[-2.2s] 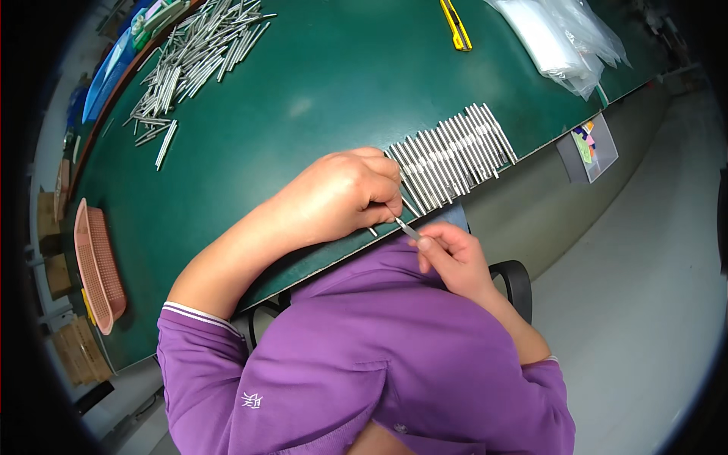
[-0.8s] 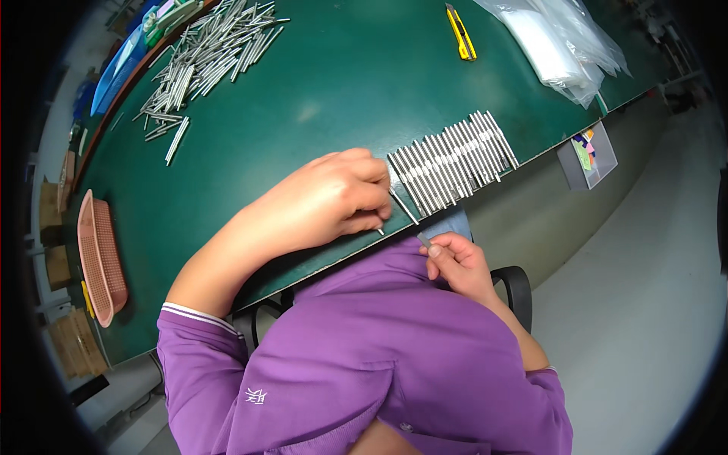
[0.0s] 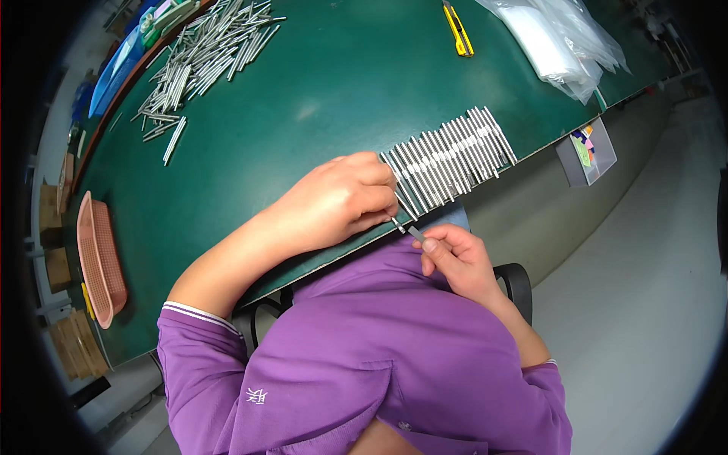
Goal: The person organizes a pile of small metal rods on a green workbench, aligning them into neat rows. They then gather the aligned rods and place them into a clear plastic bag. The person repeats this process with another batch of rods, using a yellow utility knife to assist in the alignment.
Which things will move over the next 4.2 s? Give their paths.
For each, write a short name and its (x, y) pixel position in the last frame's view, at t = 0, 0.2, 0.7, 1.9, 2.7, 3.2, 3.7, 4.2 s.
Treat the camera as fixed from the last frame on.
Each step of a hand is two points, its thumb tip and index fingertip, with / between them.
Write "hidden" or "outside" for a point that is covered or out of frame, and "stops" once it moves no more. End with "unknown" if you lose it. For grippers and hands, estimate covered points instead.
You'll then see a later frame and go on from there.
bunch of small metal rods: (449, 159) (449, 159) (449, 159) (449, 159) (454, 158) (401, 142) (401, 142) (399, 136)
flat metal file with red handle: (420, 237) (406, 233) (407, 234) (437, 250) (541, 96) stops
left hand: (384, 218)/(388, 210) (385, 217)/(387, 211) (382, 215)/(388, 209) (386, 211)/(388, 207) (406, 208)/(415, 182) (404, 175)/(389, 108) (414, 159)/(380, 90) (418, 155)/(376, 84)
right hand: (425, 242)/(415, 246) (411, 238)/(403, 243) (412, 240)/(404, 240) (440, 254)/(433, 255) (492, 146)/(502, 125) (402, 106)/(390, 99) (410, 177)/(391, 101) (401, 129)/(384, 107)

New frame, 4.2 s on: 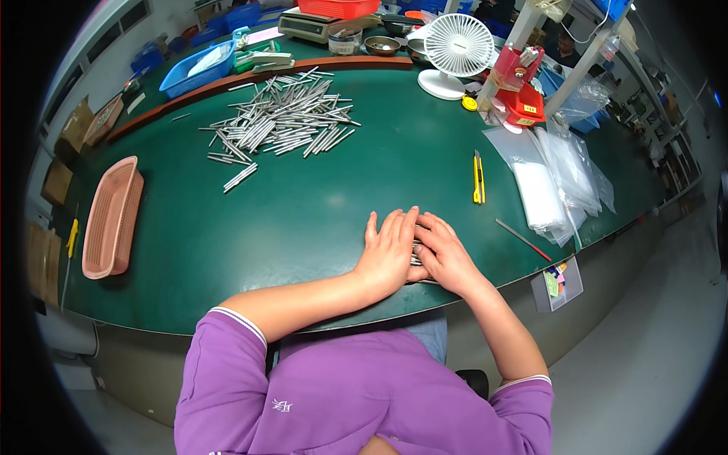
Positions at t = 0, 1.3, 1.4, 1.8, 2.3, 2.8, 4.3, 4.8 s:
bunch of small metal rods: (415, 253) (416, 248) (411, 253) (406, 250) (398, 247) (389, 243) (381, 239) (384, 233)
left hand: (423, 269)/(411, 210) (407, 239)/(407, 207) (405, 235)/(403, 203) (407, 214)/(397, 187) (397, 217)/(396, 190) (404, 291)/(419, 232) (387, 259)/(407, 213) (390, 249)/(404, 202)
right hand: (418, 248)/(410, 227) (410, 269)/(424, 211) (411, 285)/(411, 220) (405, 247)/(406, 212) (401, 240)/(402, 233) (366, 262)/(368, 238) (365, 263)/(365, 240) (370, 251)/(370, 228)

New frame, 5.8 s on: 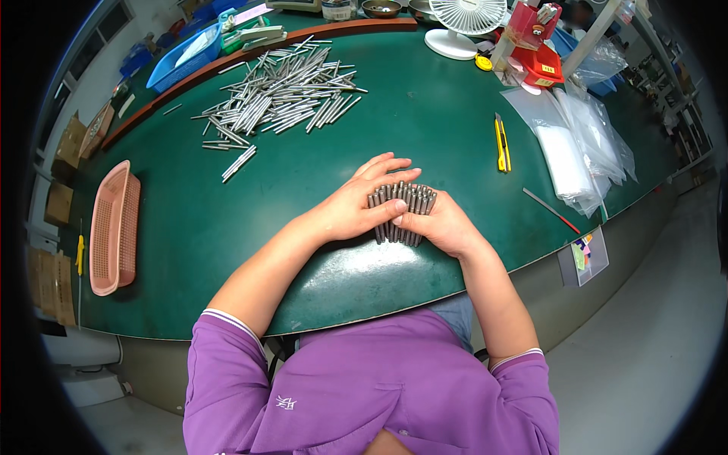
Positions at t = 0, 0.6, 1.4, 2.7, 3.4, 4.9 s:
bunch of small metal rods: (402, 209) (403, 211) (407, 228) (408, 194) (408, 199) (393, 215)
left hand: (403, 209)/(417, 175) (400, 212)/(416, 170) (411, 258)/(432, 186) (427, 235)/(419, 235) (396, 235)/(412, 167) (401, 256)/(434, 184)
right hand: (393, 218)/(387, 203) (395, 218)/(388, 200) (385, 241)/(390, 205) (405, 183)/(403, 153) (375, 217)/(378, 211) (375, 231)/(378, 205)

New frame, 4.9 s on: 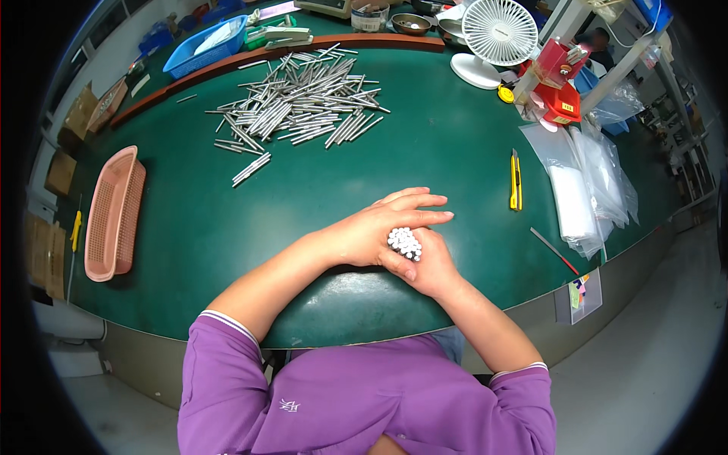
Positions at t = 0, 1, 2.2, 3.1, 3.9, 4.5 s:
flat metal file with red handle: (555, 251) (555, 251) (544, 243) (472, 223) (447, 232) (438, 233)
left hand: (408, 286)/(449, 218) (423, 283)/(444, 226) (429, 264)/(428, 254) (429, 262)/(427, 253) (429, 265)/(423, 258) (426, 265)/(423, 260)
right hand: (383, 256)/(389, 231) (383, 257)/(388, 225) (546, 244)/(551, 245) (473, 228)/(463, 210) (466, 240)/(442, 232) (465, 239)/(440, 231)

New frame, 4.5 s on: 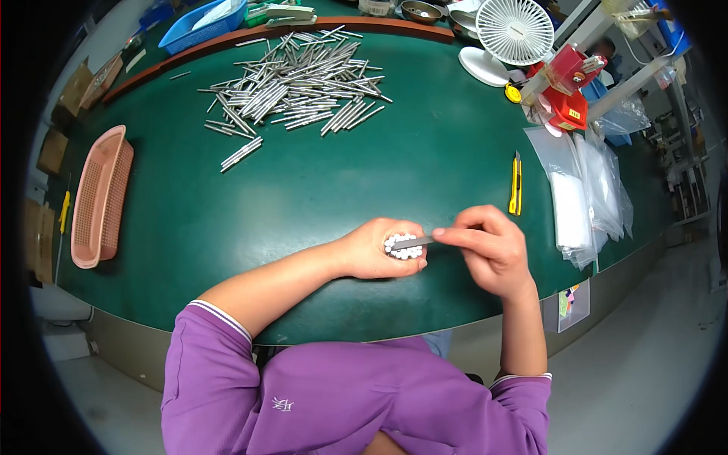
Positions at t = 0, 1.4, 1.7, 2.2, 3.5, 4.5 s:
flat metal file with red handle: (436, 237) (433, 248) (445, 249) (440, 255) (440, 239) (436, 280)
right hand: (463, 244)/(438, 236) (451, 254)/(426, 250) (456, 260)/(436, 252) (450, 263)/(428, 259) (455, 245)/(436, 241) (423, 267)/(409, 258)

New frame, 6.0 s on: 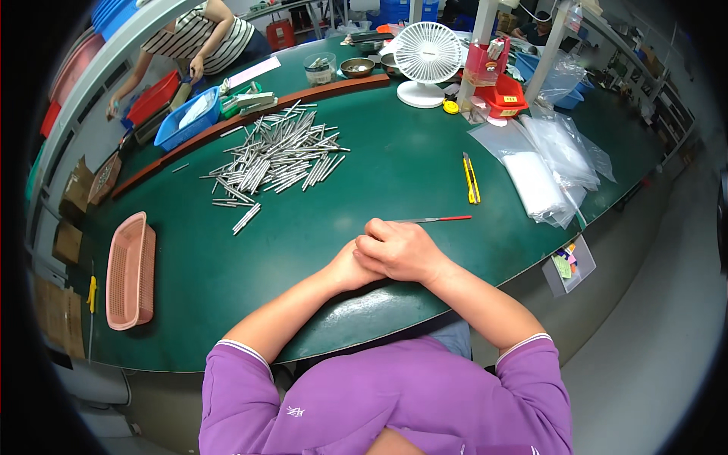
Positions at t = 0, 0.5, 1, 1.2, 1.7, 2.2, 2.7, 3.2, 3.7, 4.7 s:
bunch of small metal rods: hidden (361, 303) (374, 271) (378, 270) (379, 289) (411, 264) (404, 264) (397, 265) (390, 265) hidden
clear plastic bag: (532, 183) (532, 183) (532, 183) (532, 183) (532, 183) (532, 183) (532, 183) (534, 174) (540, 189) (523, 167)
left hand: (396, 267)/(394, 249) (387, 276)/(391, 284) (397, 300)/(405, 241) (395, 297)/(402, 236) (395, 313)/(402, 244) (416, 263)/(417, 206) (536, 203)/(546, 198) (535, 199)/(543, 188) (547, 188)/(548, 181) (527, 191)/(528, 183)
right hand: (360, 256)/(367, 246) (376, 277)/(353, 265) (360, 293)/(356, 268) (364, 291)/(365, 257) (368, 304)/(364, 272) (387, 271)/(399, 252) (391, 264)/(381, 251) (374, 270)/(367, 251) (380, 269)/(383, 257) (391, 266)/(391, 253)

